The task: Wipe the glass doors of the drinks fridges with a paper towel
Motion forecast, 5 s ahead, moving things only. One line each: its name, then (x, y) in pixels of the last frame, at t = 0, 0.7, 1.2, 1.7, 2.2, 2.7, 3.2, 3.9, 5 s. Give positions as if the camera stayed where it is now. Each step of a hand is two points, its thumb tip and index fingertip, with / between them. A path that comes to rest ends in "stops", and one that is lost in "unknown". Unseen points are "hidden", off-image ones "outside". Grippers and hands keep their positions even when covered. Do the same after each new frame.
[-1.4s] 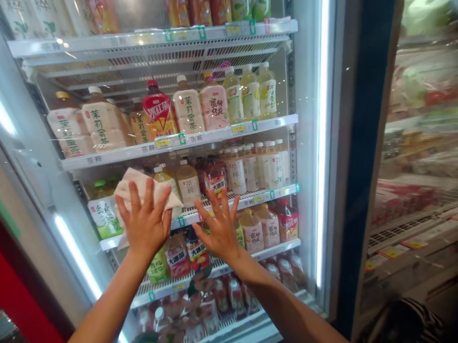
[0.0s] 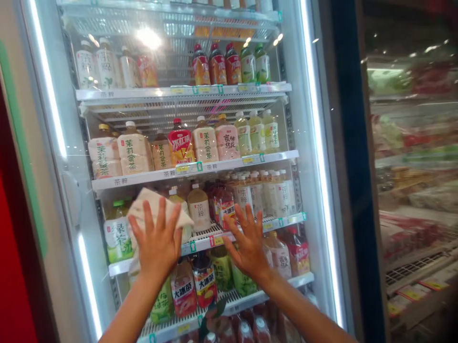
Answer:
white paper towel: (155, 217) (187, 159) (188, 155) (186, 170) (163, 185) (200, 231) (214, 232) (174, 194) (142, 251)
left hand: (183, 230)/(181, 208) (214, 188)/(218, 165) (213, 184)/(217, 159) (211, 196)/(214, 172) (189, 204)/(189, 179) (216, 241)/(221, 218) (230, 241)/(240, 219) (198, 220)/(205, 197) (167, 262)/(161, 241)
right hand: (226, 233)/(224, 215) (233, 180)/(234, 158) (238, 178)/(246, 155) (237, 179)/(237, 157) (221, 193)/(222, 168) (227, 186)/(223, 167) (243, 179)/(250, 156) (227, 203)/(232, 178) (211, 248)/(221, 224)

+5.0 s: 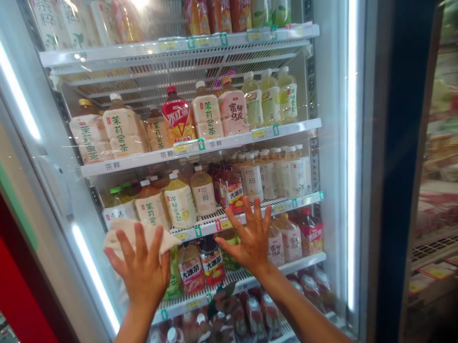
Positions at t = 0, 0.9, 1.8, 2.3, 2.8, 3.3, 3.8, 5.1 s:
white paper towel: (140, 240) (203, 193) (228, 170) (239, 156) (221, 181) (170, 201) (136, 230) (186, 184)
left hand: (169, 250)/(160, 229) (231, 219)/(235, 195) (252, 206)/(260, 179) (264, 191)/(275, 163) (245, 217)/(255, 192) (198, 224)/(200, 199) (168, 238)/(160, 216) (212, 213)/(217, 187)
right hand: (216, 234)/(226, 208) (256, 229)/(262, 207) (286, 221)/(293, 202) (288, 221)/(291, 202) (288, 222)/(293, 204) (227, 199)/(234, 173) (227, 202)/(232, 179) (233, 203)/(238, 180)

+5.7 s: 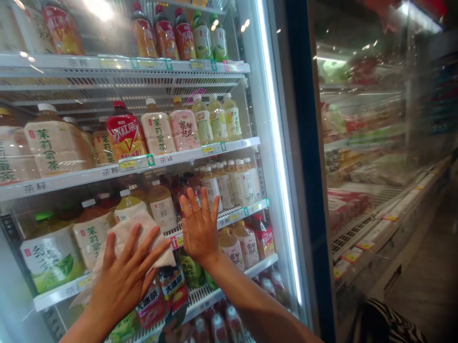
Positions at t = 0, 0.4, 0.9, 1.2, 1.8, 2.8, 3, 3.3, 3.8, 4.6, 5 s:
white paper towel: (135, 243) (113, 243) (91, 227) (97, 184) (187, 243) (94, 250) (58, 227) (105, 303) (168, 286) (160, 255) (158, 262)
left hand: (157, 248)/(163, 222) (143, 251)/(142, 224) (128, 235)/(123, 205) (144, 212)/(137, 182) (205, 253)/(216, 229) (134, 264)/(125, 240) (109, 243)/(93, 216) (137, 313)/(126, 291) outside/(168, 295) (118, 263)/(108, 242) (123, 290)/(112, 271)
right hand: (186, 219)/(185, 196) (185, 219)/(184, 198) (165, 191)/(156, 160) (175, 198)/(167, 170) (216, 184)/(213, 161) (178, 225)/(190, 198) (174, 223)/(187, 196) (172, 258)/(178, 234) (180, 270)/(181, 243) (125, 288)/(129, 245) (124, 303)/(131, 258)

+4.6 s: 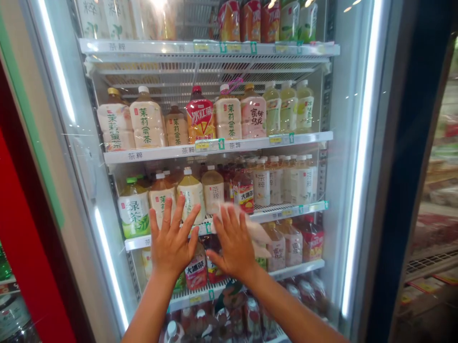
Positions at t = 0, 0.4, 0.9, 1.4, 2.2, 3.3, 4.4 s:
white paper towel: (242, 227) (237, 233) (239, 263) (249, 269) (304, 210) (293, 226) (212, 230)
left hand: (196, 227)/(198, 207) (197, 250)/(195, 232) (198, 264)/(199, 249) (197, 265)/(198, 250) (252, 251)/(262, 232) (248, 250)/(253, 229) (172, 271)/(161, 251)
right hand: (207, 248)/(216, 213) (204, 260)/(214, 224) (207, 276)/(214, 246) (217, 271)/(226, 246) (268, 218)/(285, 196) (253, 234)/(266, 210) (177, 262)/(176, 229)

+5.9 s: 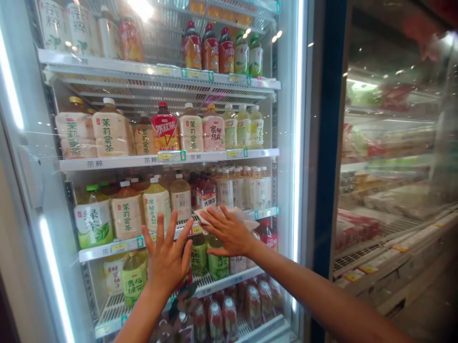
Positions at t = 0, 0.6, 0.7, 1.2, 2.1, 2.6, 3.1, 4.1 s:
white paper towel: (229, 222) (184, 198) (177, 203) (165, 243) (220, 238) (251, 231) (231, 225) (217, 234)
left hand: (190, 240)/(192, 219) (135, 241)/(129, 220) (129, 243)/(121, 223) (119, 260)/(113, 239) (183, 243)/(187, 223) (205, 233)/(209, 213) (200, 234)/(207, 215) (184, 275)/(182, 257)
right hand: (204, 246)/(198, 213) (148, 243)/(144, 206) (141, 243)/(140, 202) (147, 281)/(135, 246) (209, 261)/(196, 235) (223, 249)/(226, 219) (210, 233)/(217, 213) (192, 249)/(199, 227)

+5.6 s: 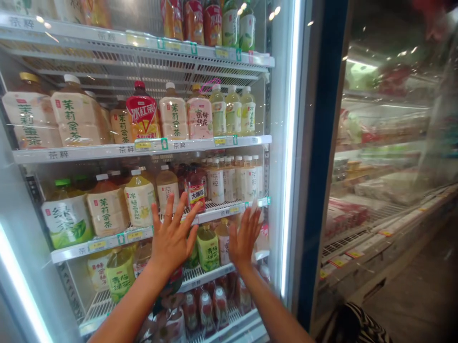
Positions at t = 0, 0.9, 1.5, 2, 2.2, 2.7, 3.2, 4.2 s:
white paper towel: (248, 229) (224, 221) (159, 234) (140, 257) (129, 201) (157, 212) (210, 216) hidden
left hand: (198, 226)/(202, 205) (185, 228)/(190, 207) (127, 233)/(118, 210) (94, 249)/(79, 228) (95, 256)/(79, 237) (95, 261)/(80, 242) (165, 248)/(162, 227) (213, 256)/(218, 240)
right hand: (233, 225)/(248, 209) (197, 212)/(212, 192) (132, 242)/(127, 217) (110, 262)/(103, 236) (97, 225)/(96, 194) (122, 240)/(125, 210) (182, 234)/(191, 210) (223, 263)/(235, 248)

